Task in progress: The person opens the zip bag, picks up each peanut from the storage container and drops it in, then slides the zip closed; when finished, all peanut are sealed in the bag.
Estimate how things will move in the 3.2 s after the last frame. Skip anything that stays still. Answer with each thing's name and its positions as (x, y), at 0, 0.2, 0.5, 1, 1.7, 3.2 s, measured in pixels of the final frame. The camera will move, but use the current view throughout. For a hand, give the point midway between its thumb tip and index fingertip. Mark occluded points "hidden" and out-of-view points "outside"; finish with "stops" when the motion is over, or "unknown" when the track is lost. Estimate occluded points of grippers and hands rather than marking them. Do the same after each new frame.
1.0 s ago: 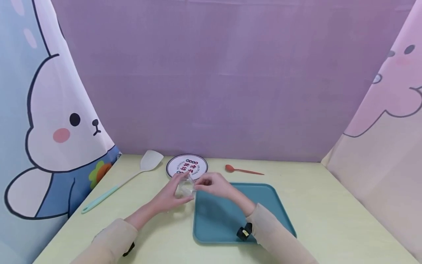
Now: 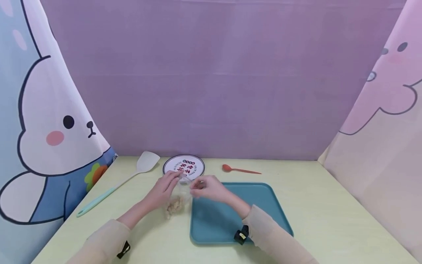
clear zip bag with peanuts: (179, 197) (184, 194) (197, 190) (216, 184) (220, 192) (219, 189)
left hand: (179, 175) (177, 171) (182, 171) (200, 170) (213, 175) (206, 175)
right hand: (189, 191) (192, 181) (203, 168) (225, 163) (218, 175) (231, 177)

